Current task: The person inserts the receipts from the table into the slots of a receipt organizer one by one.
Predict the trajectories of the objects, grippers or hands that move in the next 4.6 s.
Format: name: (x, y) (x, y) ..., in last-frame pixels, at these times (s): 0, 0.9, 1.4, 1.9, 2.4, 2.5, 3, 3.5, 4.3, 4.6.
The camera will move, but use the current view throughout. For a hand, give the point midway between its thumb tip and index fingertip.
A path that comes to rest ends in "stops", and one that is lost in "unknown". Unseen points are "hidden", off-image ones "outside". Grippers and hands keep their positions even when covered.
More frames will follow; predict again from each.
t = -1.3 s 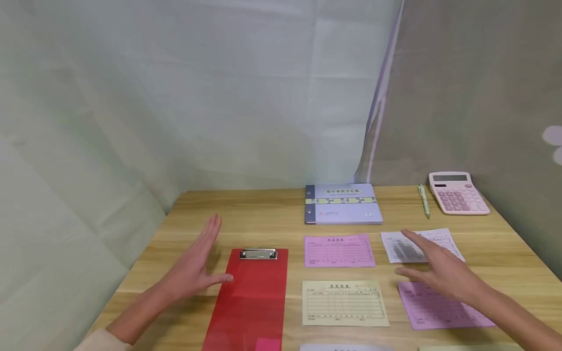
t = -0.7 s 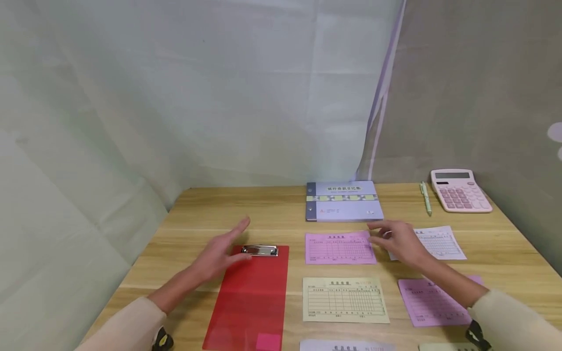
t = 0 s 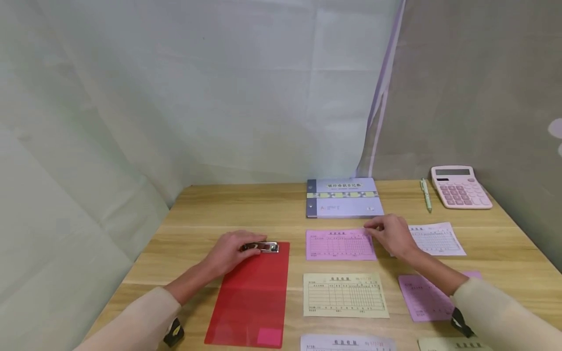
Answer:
pink receipt: (341, 245) (335, 237) (312, 241) (282, 270) (266, 271) (263, 271) (258, 271) (257, 269) (257, 259) (257, 260)
right hand: (357, 229) (352, 219) (330, 221) (299, 243) (282, 249) (281, 251) (275, 250) stops

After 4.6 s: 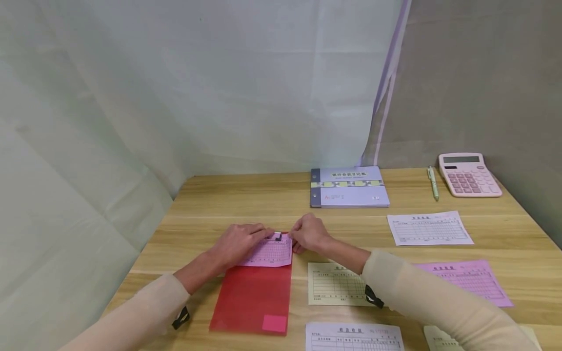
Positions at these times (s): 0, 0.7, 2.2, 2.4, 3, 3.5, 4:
left hand: (258, 236) (257, 236) (257, 235) (257, 235) (257, 234) (256, 236) (250, 222)
right hand: (280, 238) (278, 239) (275, 237) (275, 237) (274, 237) (297, 224) (332, 238)

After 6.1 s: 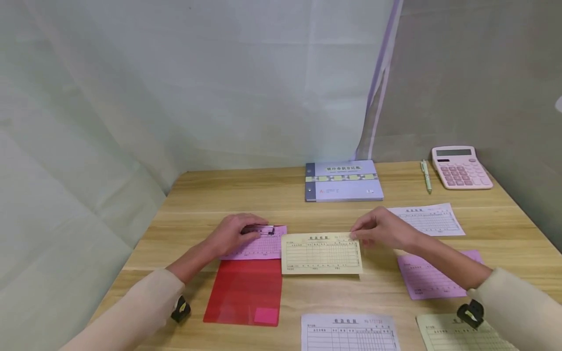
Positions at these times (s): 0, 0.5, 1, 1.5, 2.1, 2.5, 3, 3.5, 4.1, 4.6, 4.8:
yellow receipt: (321, 253) (296, 258) (273, 257) (258, 253) (255, 255) (255, 251) (257, 248) stops
right hand: (343, 239) (313, 242) (291, 242) (274, 237) (269, 236) stops

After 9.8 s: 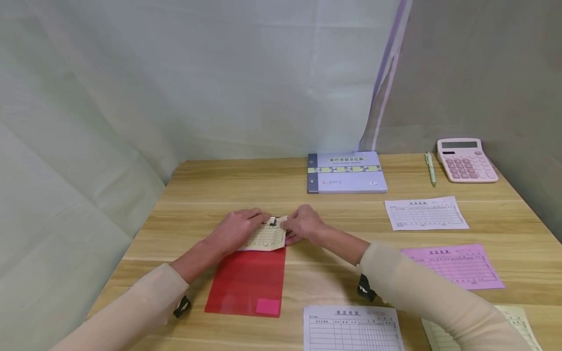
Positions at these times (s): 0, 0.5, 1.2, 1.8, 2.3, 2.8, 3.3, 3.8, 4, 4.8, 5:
white receipt: (352, 330) (352, 330) (352, 330) (352, 330) (349, 323) (332, 292) (285, 254) (258, 248) stops
red clipboard: (250, 264) (251, 268) (251, 268) (251, 268) (251, 268) (251, 268) (251, 268) (251, 268) (251, 268) (251, 277) (250, 274)
right hand: (272, 228) (301, 209) (361, 275) (369, 317) (368, 310) (355, 279) (306, 241) (276, 234) (274, 230) stops

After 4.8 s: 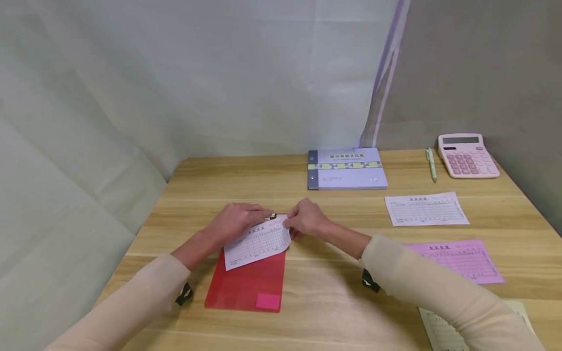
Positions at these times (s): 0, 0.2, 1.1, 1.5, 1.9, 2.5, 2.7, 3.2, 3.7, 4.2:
white receipt: (257, 243) (257, 242) (259, 237) (260, 235) stops
right hand: (274, 227) (275, 226) (272, 223) (274, 224) (274, 223) (273, 225) (273, 224) (277, 211) (271, 224) (272, 232)

